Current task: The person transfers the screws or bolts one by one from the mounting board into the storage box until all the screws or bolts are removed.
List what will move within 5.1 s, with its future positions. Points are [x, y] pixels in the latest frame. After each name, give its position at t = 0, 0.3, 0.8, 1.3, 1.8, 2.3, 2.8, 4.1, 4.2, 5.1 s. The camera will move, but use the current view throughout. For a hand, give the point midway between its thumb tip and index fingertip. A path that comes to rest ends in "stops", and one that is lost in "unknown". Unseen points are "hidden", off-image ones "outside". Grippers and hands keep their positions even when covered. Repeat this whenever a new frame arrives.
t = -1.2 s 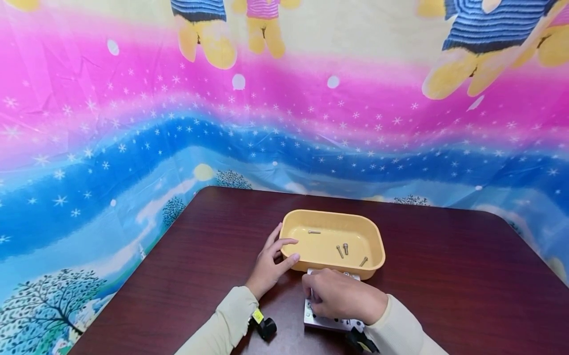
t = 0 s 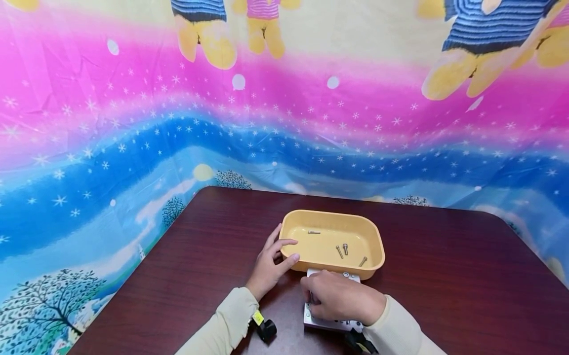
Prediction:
silver bolt: hidden hidden hidden hidden hidden hidden hidden [319, 278] [319, 273] [338, 243]
right hand: [313, 307] [313, 307] [313, 308] [313, 308] [313, 308] [312, 307] [311, 306] [322, 276] [323, 272] [342, 242]

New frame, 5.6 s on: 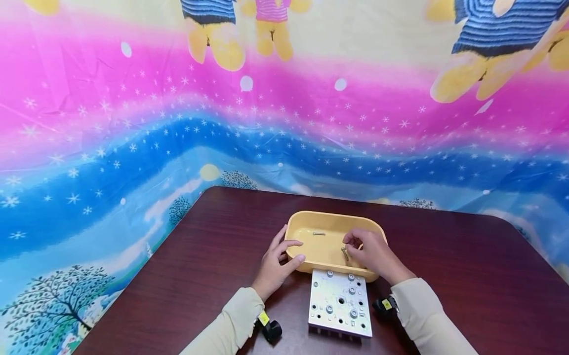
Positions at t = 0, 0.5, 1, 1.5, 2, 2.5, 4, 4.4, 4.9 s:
right hand: [349, 246] [349, 247] [350, 248] [350, 247] [351, 244] [352, 234] [322, 282] [319, 288] [318, 287]

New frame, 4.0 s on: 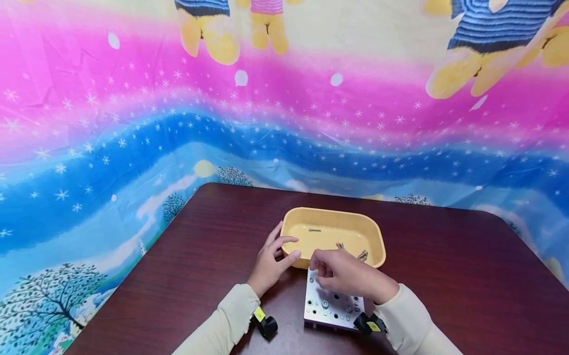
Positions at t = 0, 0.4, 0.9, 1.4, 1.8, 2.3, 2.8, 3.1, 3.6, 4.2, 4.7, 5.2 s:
silver bolt: [312, 280] [312, 280] [312, 280] [312, 280] hidden hidden hidden hidden hidden [315, 272] [328, 244] [341, 237]
right hand: [318, 278] [315, 284] [314, 283] [313, 282] [313, 281] [313, 280] [313, 278] [313, 280] [313, 277] [321, 267] [336, 248] [348, 238]

